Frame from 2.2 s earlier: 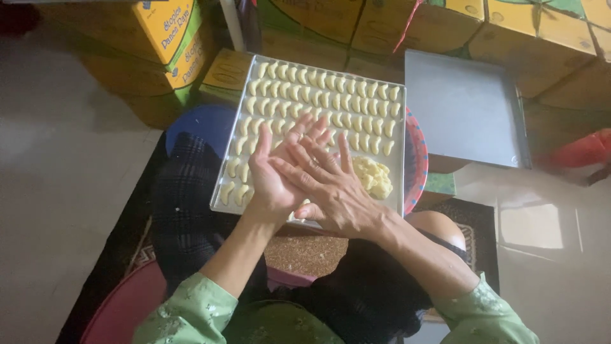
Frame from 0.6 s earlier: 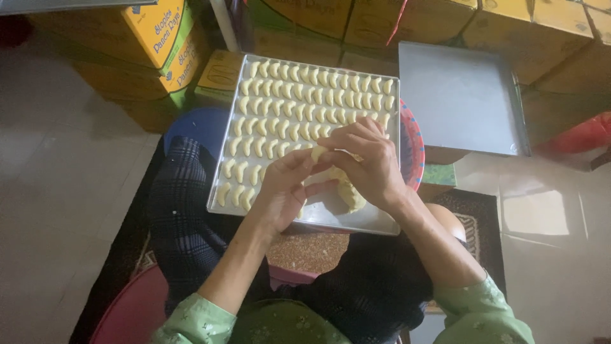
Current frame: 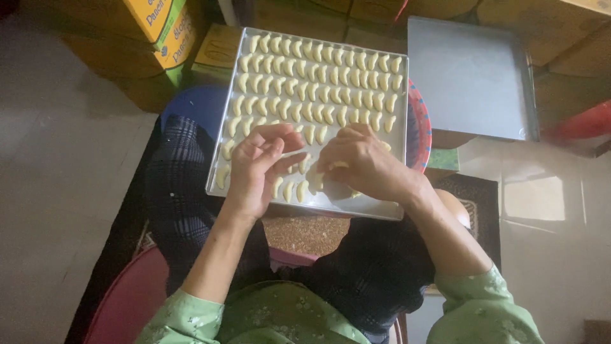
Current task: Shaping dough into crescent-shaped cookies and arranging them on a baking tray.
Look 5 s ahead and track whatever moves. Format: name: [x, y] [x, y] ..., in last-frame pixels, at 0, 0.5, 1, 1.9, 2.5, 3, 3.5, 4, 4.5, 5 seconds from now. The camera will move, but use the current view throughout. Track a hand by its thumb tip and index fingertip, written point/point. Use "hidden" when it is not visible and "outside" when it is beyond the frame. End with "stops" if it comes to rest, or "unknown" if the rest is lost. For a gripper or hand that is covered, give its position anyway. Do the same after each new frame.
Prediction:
small crescent dough piece: [320, 180] [312, 193] stops
small crescent dough piece: hidden hidden hidden hidden [362, 138] [354, 143] [354, 150] [346, 143] [339, 137] hidden
left hand: [283, 141]/[290, 129] [270, 140]/[276, 127] [285, 140]/[290, 130] [309, 150]/[316, 142] [343, 150]/[345, 135] [354, 148]/[360, 136] [350, 144]/[354, 132] [346, 137]/[350, 127] [335, 134]/[340, 125] [342, 129]/[359, 135]
right hand: [324, 174]/[322, 171] [311, 197]/[313, 194] [347, 145]/[345, 142] [365, 160]/[358, 154] [371, 141]/[368, 136] [362, 144]/[358, 137] [354, 143]/[353, 139] [352, 142]/[349, 138] [356, 149]/[358, 151] [346, 139]/[337, 135]

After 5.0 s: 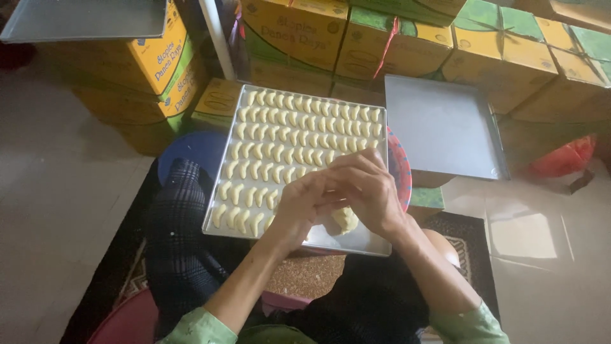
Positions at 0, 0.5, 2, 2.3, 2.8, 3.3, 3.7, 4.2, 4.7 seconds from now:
small crescent dough piece: hidden hidden hidden hidden hidden hidden hidden [291, 187] [316, 172]
left hand: [329, 171]/[344, 176] [324, 175]/[341, 182] [268, 145]/[310, 134] [250, 143]/[301, 128] [244, 145]/[293, 132] [237, 143]/[288, 128] [246, 146]/[294, 132] [254, 146]/[299, 132] [303, 163]/[318, 158]
right hand: [334, 180]/[325, 177] [322, 183]/[318, 177] [296, 225]/[280, 183] [299, 230]/[276, 183] [299, 228]/[277, 178] [303, 237]/[266, 196] [302, 231]/[275, 185] [305, 211]/[285, 160] [322, 174]/[322, 166]

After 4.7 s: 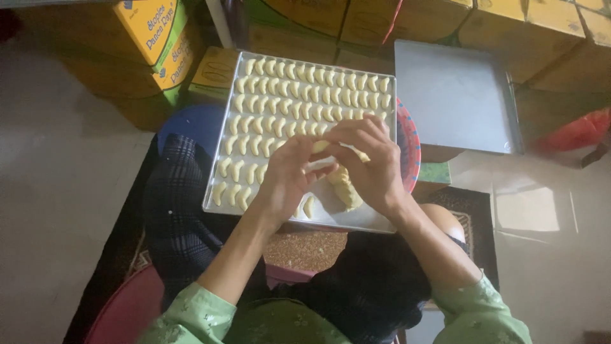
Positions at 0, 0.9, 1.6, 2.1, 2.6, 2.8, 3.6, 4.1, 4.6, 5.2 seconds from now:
small crescent dough piece: [320, 146] [307, 181] [298, 177] [296, 178] [313, 177] [313, 177] [313, 177] [313, 177] hidden hidden
left hand: [305, 136]/[322, 131] [286, 152]/[283, 147] [250, 161]/[255, 152] [249, 168]/[254, 158] [335, 229]/[345, 222] [352, 235]/[365, 230] [348, 227]/[360, 224] [336, 202]/[350, 201] [326, 182]/[338, 178] [319, 183]/[331, 180]
right hand: [326, 148]/[326, 139] [304, 181]/[310, 180] [303, 183]/[305, 178] [298, 184]/[302, 177] [344, 156]/[342, 153] [345, 172]/[345, 158] [344, 158]/[346, 152] [363, 173]/[357, 156] [369, 169]/[364, 155] [335, 176]/[339, 167]

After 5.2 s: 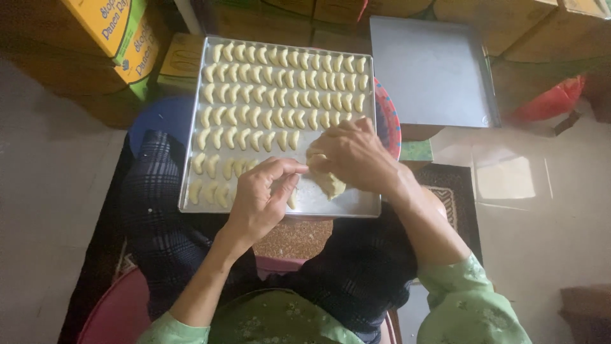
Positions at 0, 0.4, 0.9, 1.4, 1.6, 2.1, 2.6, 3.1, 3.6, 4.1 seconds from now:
small dough piece: hidden hidden [312, 165] [323, 157] [326, 155] [335, 146] [330, 150] [332, 140] [333, 129] hidden
left hand: [295, 176]/[307, 172] [292, 177]/[304, 174] [288, 176]/[301, 171] [304, 178]/[321, 164] [322, 190]/[336, 158] [326, 185]/[335, 153] [322, 177]/[334, 156] [321, 179]/[335, 151] [322, 179]/[334, 160] [310, 144]/[314, 128]
right hand: [313, 166]/[316, 156] [312, 170]/[314, 165] [316, 170]/[309, 166] [336, 160]/[329, 151] [333, 156]/[327, 150] [339, 145]/[332, 138] [332, 151]/[327, 142] [332, 153]/[328, 152] [333, 132]/[331, 121] [314, 147]/[312, 140]

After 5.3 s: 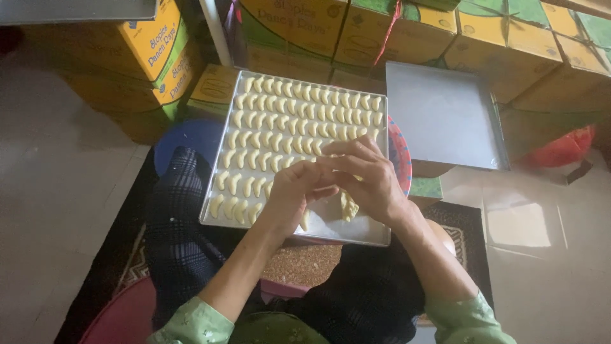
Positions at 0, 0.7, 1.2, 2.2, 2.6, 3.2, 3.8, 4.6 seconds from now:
left hand: [322, 161]/[334, 169] [320, 160]/[331, 172] [320, 169]/[330, 175] [314, 163]/[317, 157] [319, 169]/[320, 168] [322, 170]/[321, 165] [325, 171]/[322, 164] [327, 171]/[337, 166]
right hand: [327, 173]/[319, 163] [325, 171]/[322, 164] [322, 172]/[321, 162] [336, 178]/[338, 174] [338, 189]/[343, 183] [340, 187]/[341, 184] [348, 172]/[350, 172] [333, 177]/[328, 168]

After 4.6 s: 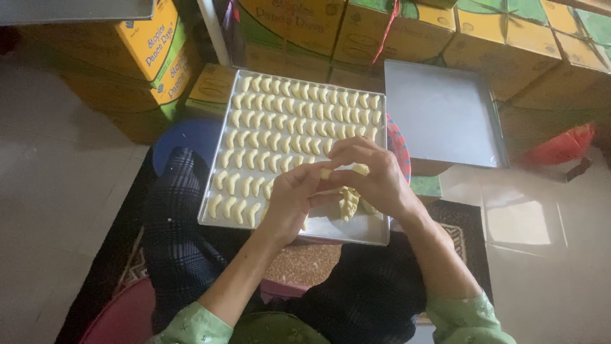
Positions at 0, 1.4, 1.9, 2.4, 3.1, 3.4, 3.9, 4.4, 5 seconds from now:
left hand: [325, 170]/[336, 166] [318, 157]/[343, 168] [312, 155]/[337, 161] [310, 144]/[339, 144] [246, 125]/[295, 109] [235, 119]/[288, 101] [238, 122]/[295, 103] [240, 123]/[293, 109] [233, 124]/[281, 108]
right hand: [331, 176]/[327, 167] [321, 171]/[319, 163] [320, 172]/[319, 160] [316, 171]/[313, 163] [295, 210]/[275, 167] [298, 214]/[275, 168] [296, 218]/[274, 161] [300, 217]/[273, 161] [300, 224]/[266, 174]

